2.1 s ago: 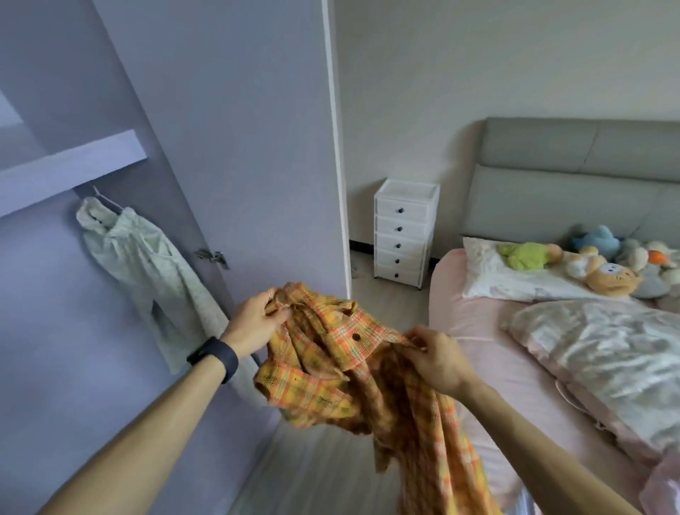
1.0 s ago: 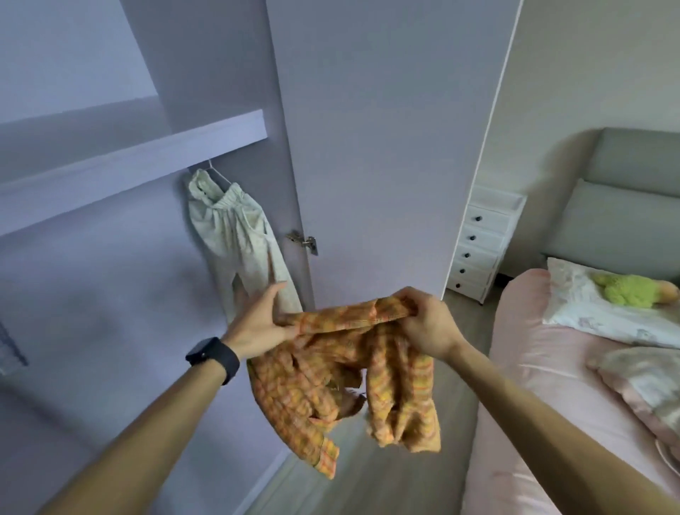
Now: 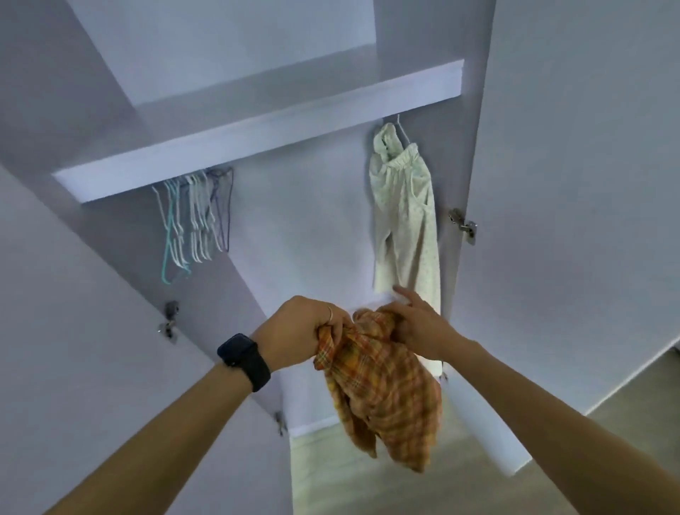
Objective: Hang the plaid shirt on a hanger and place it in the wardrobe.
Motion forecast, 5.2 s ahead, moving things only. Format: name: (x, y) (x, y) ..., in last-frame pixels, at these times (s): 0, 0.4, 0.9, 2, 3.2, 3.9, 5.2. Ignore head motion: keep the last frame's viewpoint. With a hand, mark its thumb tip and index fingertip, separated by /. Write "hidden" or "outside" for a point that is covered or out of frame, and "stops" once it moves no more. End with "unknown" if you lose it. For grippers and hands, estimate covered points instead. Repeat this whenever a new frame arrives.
orange plaid shirt: (382, 382) (286, 390) (286, 385) (302, 355) (323, 372) (309, 356) (198, 370)
left hand: (315, 330)/(332, 344) (236, 363)/(248, 346) (275, 297)/(282, 311) (180, 306)/(174, 310) (198, 348)/(195, 339) (206, 307)/(194, 326) (139, 326)/(141, 320)
right hand: (394, 332)/(380, 322) (309, 305)/(327, 306) (268, 277)/(265, 284) (341, 231)/(344, 228) (372, 290)/(374, 280) (365, 284)/(376, 289) (211, 294)/(210, 285)

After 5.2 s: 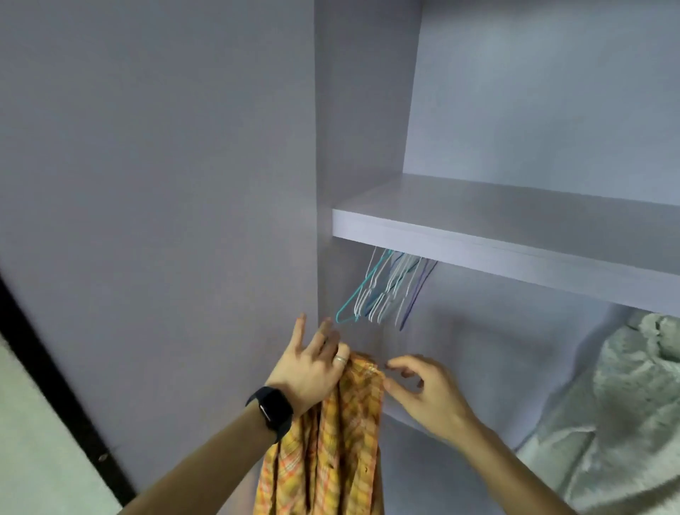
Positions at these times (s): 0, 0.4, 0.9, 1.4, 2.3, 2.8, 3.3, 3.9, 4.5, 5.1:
orange plaid shirt: (329, 446) (325, 408) (310, 401) (309, 434) outside outside outside outside outside outside
purple wire hanger: (418, 292) (418, 292) (420, 280) (454, 321) outside outside outside outside outside outside
left hand: (316, 365)/(318, 357) (308, 310)/(318, 284) (306, 320)/(315, 290) (311, 342)/(319, 335) outside outside outside (395, 513)/(370, 502) (457, 469)/(445, 470) outside
right hand: (385, 384)/(386, 370) (407, 304)/(417, 302) (417, 301)/(419, 304) (465, 356)/(453, 364) outside outside outside outside outside (554, 511)/outside

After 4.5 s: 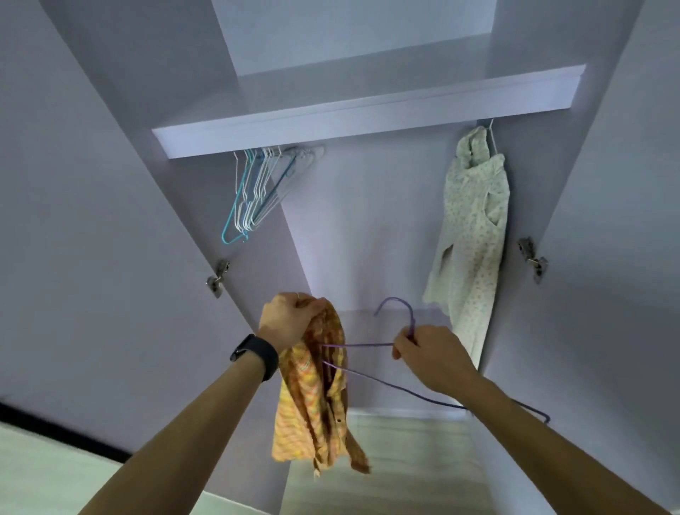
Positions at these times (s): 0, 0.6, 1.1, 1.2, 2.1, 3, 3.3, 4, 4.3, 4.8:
orange plaid shirt: (313, 388) (325, 394) (339, 370) (333, 365) (349, 330) (339, 330) (330, 331) (349, 348) (349, 349) (366, 355)
purple wire hanger: (404, 363) (393, 327) (368, 238) (359, 238) (322, 258) (340, 242) (346, 247) (334, 260) (341, 252) (363, 270)
left hand: (323, 296)/(320, 302) (362, 309)/(360, 309) (338, 234)/(333, 228) (329, 235)/(323, 228) (277, 260)/(280, 248) (315, 237)/(307, 232) (321, 255)/(306, 247) (310, 249)/(301, 248) (326, 242)/(318, 240) (336, 266)/(330, 262)
right hand: (398, 333)/(396, 360) (378, 287)/(378, 301) (346, 306)/(363, 313) (350, 299)/(367, 314) (422, 243)/(447, 260) (391, 231)/(400, 199) (374, 226)/(376, 226) (364, 255)/(362, 250) (359, 243)/(354, 232) (387, 257)/(383, 244)

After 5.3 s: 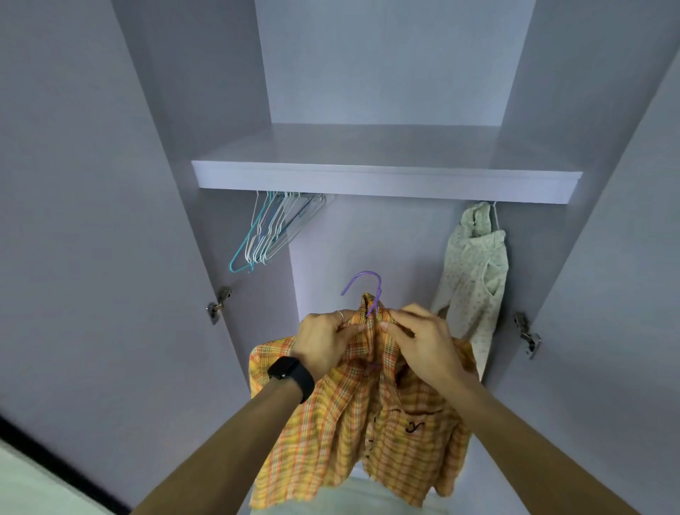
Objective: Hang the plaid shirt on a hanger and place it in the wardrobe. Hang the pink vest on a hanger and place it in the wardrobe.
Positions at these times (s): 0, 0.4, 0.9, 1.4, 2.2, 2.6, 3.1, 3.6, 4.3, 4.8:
orange plaid shirt: (361, 414) (362, 416) (375, 415) (405, 376) (462, 282) (467, 281) (450, 305) (451, 287) stops
purple wire hanger: (373, 319) (377, 334) (383, 320) (403, 274) (453, 218) (467, 211) hidden hidden hidden hidden
left hand: (362, 322)/(358, 313) (341, 332)/(338, 325) (327, 327)/(321, 309) (367, 219)/(375, 181) (388, 207)/(392, 179) (388, 204)/(391, 178) (387, 210)/(388, 176) (423, 353)/(438, 318) outside outside
right hand: (383, 323)/(384, 313) (401, 338)/(399, 321) (420, 323)/(418, 326) (431, 294)/(430, 295) (466, 233)/(472, 231) (470, 226)/(479, 225) (442, 237)/(456, 234) (482, 413)/(484, 397) unknown

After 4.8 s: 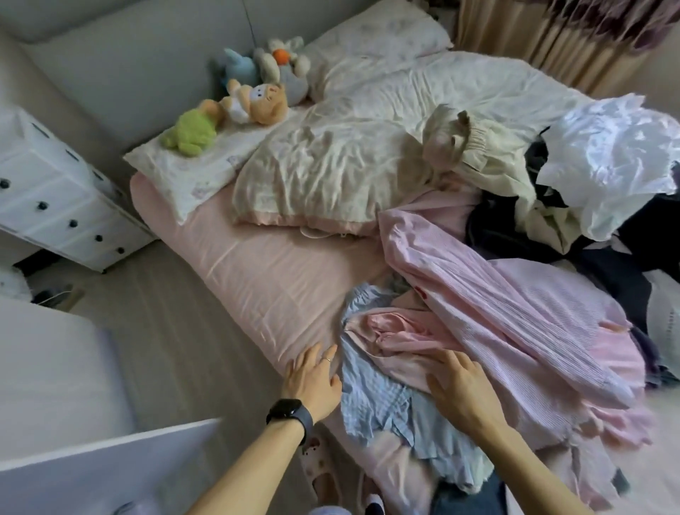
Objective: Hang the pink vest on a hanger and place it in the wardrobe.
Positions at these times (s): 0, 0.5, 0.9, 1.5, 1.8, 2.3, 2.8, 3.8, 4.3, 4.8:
pink vest: (404, 331) (388, 331) (406, 312) (380, 129) (184, 102) (84, 375) outside outside outside outside
left hand: (336, 372)/(332, 339) (338, 351)/(334, 335) (331, 360)/(327, 344) (341, 108)/(322, 38) (143, 24)/(119, 53) outside outside unknown
right hand: (430, 378)/(433, 356) (408, 336)/(406, 319) (421, 310)/(421, 300) outside outside (96, 204)/(82, 223) outside unknown

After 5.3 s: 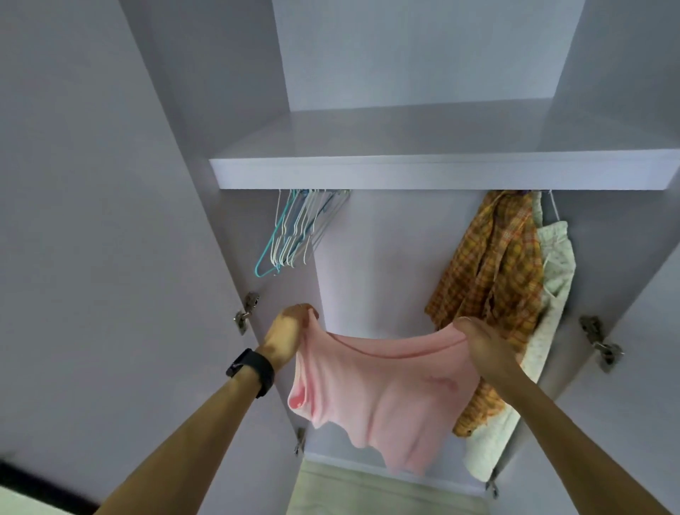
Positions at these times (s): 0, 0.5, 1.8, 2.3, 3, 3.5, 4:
pink vest: (382, 388) (373, 413) (297, 409) (276, 369) (236, 355) (227, 359) (269, 401)
white wire hanger: (313, 225) (313, 225) (313, 225) (313, 225) (316, 225) (340, 218) (355, 306)
left hand: (310, 317)/(308, 323) (288, 298)/(291, 300) (325, 329)/(319, 312) (257, 286)/(266, 282) (209, 270)/(200, 268) (206, 275)/(204, 275) (264, 318)/(274, 333)
right hand: (456, 323)/(448, 332) (441, 332)/(440, 327) (328, 320)/(328, 312) (319, 280)/(316, 282) (301, 251)/(315, 250) (345, 213)/(349, 223) (393, 334)/(399, 366)

